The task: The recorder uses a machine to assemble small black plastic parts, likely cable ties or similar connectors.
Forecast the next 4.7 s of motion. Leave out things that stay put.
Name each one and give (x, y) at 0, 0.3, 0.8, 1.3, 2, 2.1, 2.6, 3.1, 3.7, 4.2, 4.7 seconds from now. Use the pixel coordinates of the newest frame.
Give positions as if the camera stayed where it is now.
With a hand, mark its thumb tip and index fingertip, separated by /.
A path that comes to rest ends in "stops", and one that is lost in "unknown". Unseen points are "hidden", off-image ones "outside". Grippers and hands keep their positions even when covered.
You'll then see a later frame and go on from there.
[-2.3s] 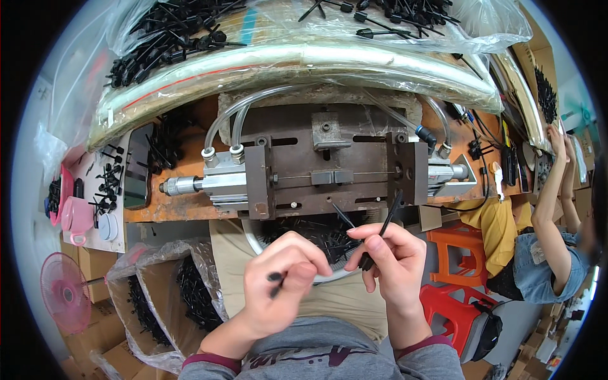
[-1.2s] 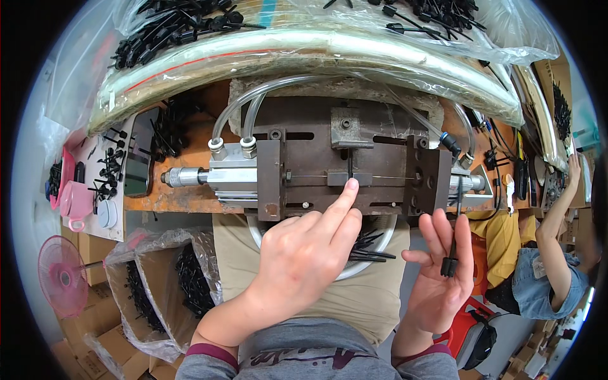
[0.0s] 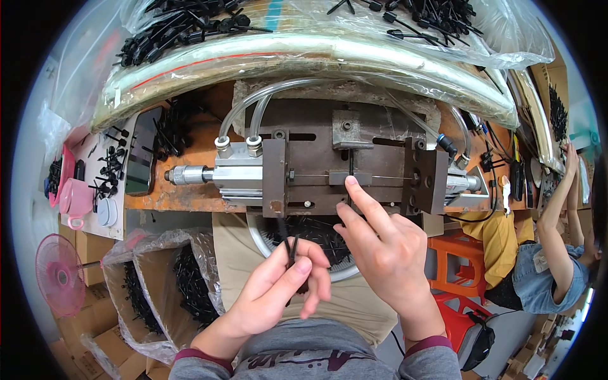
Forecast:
black plastic stem with cap: (290, 258) (306, 271) (295, 285) (289, 253) (93, 139) hidden (260, 244) (305, 254) (305, 268) (282, 285) (321, 323)
black plastic stem with cap: (294, 255) (312, 259) (335, 267) (338, 251) hidden hidden hidden (309, 274) (326, 265) (338, 269) (354, 275)
left hand: (307, 261)/(326, 262) (316, 272)/(336, 284) (323, 288)/(332, 290) (299, 265)/(314, 252) (105, 91)/(99, 95) unknown
right hand: (354, 231)/(352, 211) (340, 236)/(346, 217) (356, 241)/(346, 240) (356, 244)/(340, 232) (369, 253)/(369, 219) (368, 260)/(369, 231) (358, 263)/(363, 238) (332, 257)/(330, 247) (355, 241)/(347, 235) (374, 232)/(355, 232) (384, 234)/(362, 242)

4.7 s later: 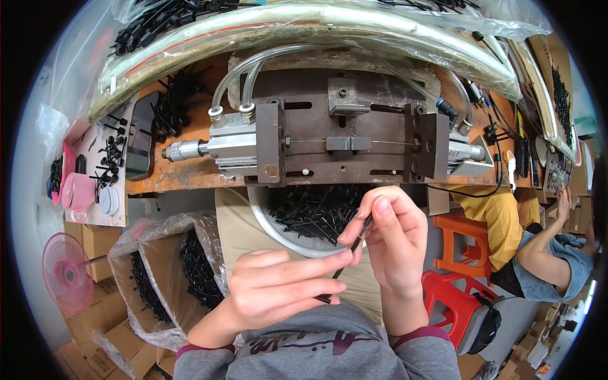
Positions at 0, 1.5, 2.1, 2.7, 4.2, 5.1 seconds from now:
black plastic stem with cap: (354, 245) (354, 240) (346, 146) (350, 138) hidden hidden
left hand: (330, 304)/(334, 282) (331, 293)/(338, 274) (340, 220)/(342, 196) (346, 198)/(348, 180) (151, 155)/(148, 155) (279, 240)/(276, 221)
right hand: (384, 200)/(362, 209) (369, 219)/(353, 217) (379, 223)/(373, 215) (366, 238)/(361, 234) (391, 242)/(382, 240) (349, 248)/(347, 247)

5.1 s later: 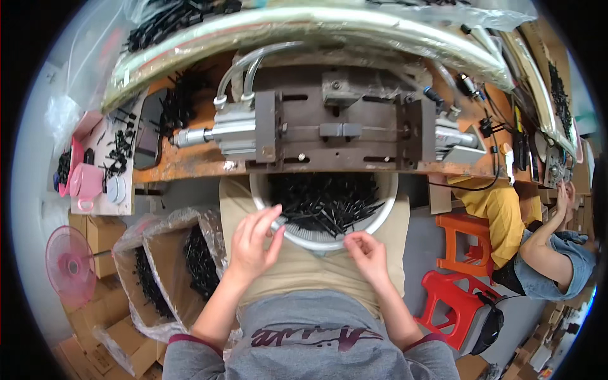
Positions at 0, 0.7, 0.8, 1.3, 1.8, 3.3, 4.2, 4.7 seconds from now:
black plastic stem with cap: hidden hidden hidden outside (364, 164) (340, 137) hidden hidden
black plastic stem with cap: hidden hidden hidden outside (418, 103) (381, 202) (343, 126) hidden
black plastic stem with cap: hidden hidden hidden outside (427, 108) (399, 194) (385, 170) (348, 147)
left hand: (279, 228)/(276, 208) (306, 252)/(307, 234) (304, 252)/(303, 234) (303, 247)/(304, 229) (327, 228)/(327, 157) (368, 246)/(376, 212) (342, 183)/(343, 167) (327, 245)/(325, 222)
right hand: (348, 240)/(346, 239) outside (406, 4)/outside outside (417, 110)/(394, 105) (377, 193)/(382, 181) (361, 218)/(376, 198) (348, 197)/(354, 180)

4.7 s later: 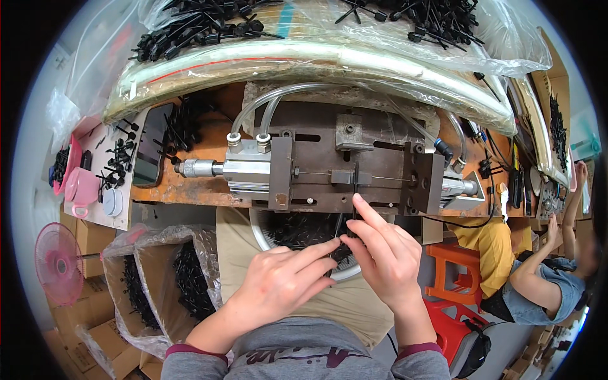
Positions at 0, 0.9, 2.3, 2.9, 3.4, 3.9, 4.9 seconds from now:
black plastic stem with cap: (355, 192) (356, 170) hidden hidden hidden hidden hidden
black plastic stem with cap: hidden hidden hidden hidden hidden outside (364, 169)
left hand: (328, 284)/(328, 263) (335, 297)/(337, 282) (294, 278)/(282, 242) (295, 273)/(284, 240) (286, 271)/(275, 239) (287, 271)/(275, 240) (359, 250)/(354, 206)
right hand: (351, 240)/(359, 225) (355, 222)/(363, 205) (405, 46)/(400, 22) (410, 33)/outside (364, 29)/(358, 18) outside (369, 228)/(365, 209)

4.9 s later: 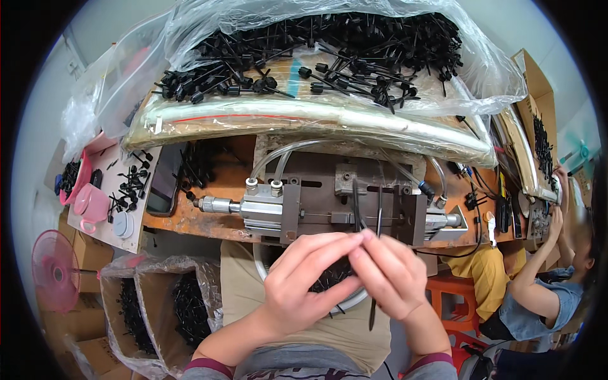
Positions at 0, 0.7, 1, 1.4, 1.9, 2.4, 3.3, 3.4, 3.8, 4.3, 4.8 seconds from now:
black plastic stem with cap: (357, 211) (348, 213) (347, 211) (348, 227) hidden hidden hidden hidden hidden hidden hidden
black plastic stem with cap: (379, 214) (407, 236) (400, 243) (393, 249) (354, 239) (347, 213) hidden hidden hidden hidden hidden
black plastic stem with cap: hidden (415, 252) (415, 255) (397, 268) (405, 265) (404, 267) (354, 222) (346, 214) (347, 212) (349, 226) hidden
black plastic stem with cap: hidden hidden hidden hidden hidden hidden (400, 270) (399, 269) (402, 270) (374, 266) (347, 216)
black plastic stem with cap: (372, 309) (439, 285) (441, 272) (413, 301) (418, 297) (431, 291) (434, 290) (433, 293) (428, 309) (387, 320) (422, 284)
left hand: (354, 276)/(350, 240) (343, 262)/(347, 248) (343, 262)/(346, 247) (371, 300)/(366, 275) (353, 283)/(352, 263) (346, 261)/(346, 247) (349, 277)/(352, 260) (344, 269)/(346, 254) (347, 261)/(346, 247) (368, 305)/(373, 282) (341, 270)/(348, 254)
right hand: (363, 258)/(358, 242) (411, 259)/(436, 248) (420, 258)/(429, 243) (380, 276)/(395, 265) (389, 268)/(405, 257) (405, 268)/(420, 251) (408, 273)/(412, 261) (406, 275)/(411, 262) (398, 279)/(414, 264) (369, 286)/(383, 267) (400, 278)/(399, 264)

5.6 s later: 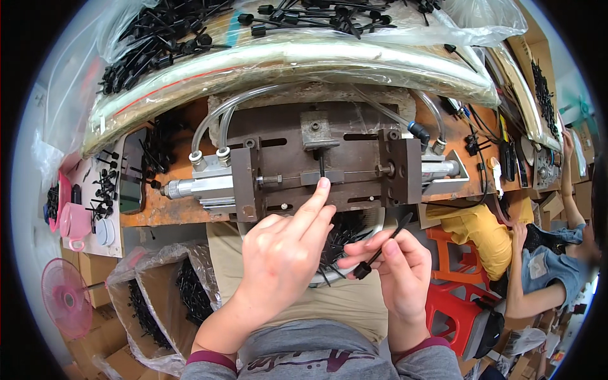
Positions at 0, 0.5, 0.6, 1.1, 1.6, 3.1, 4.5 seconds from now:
black plastic stem with cap: (382, 247) (375, 241) (376, 238) (313, 178) (325, 170) hidden hidden
black plastic stem with cap: hidden hidden hidden hidden hidden (359, 259) (345, 263)
left hand: (325, 231)/(326, 213) (346, 285)/(360, 273) (345, 284)/(359, 270) (322, 245)/(318, 227) (331, 229)/(327, 214) (329, 320)/(338, 306) (327, 312)/(331, 296)
right hand: (392, 242)/(367, 245) (369, 249)/(354, 247) (370, 244)/(355, 240) (439, 86)/(430, 63) outside (395, 201)/(371, 212) (359, 240)/(340, 242)

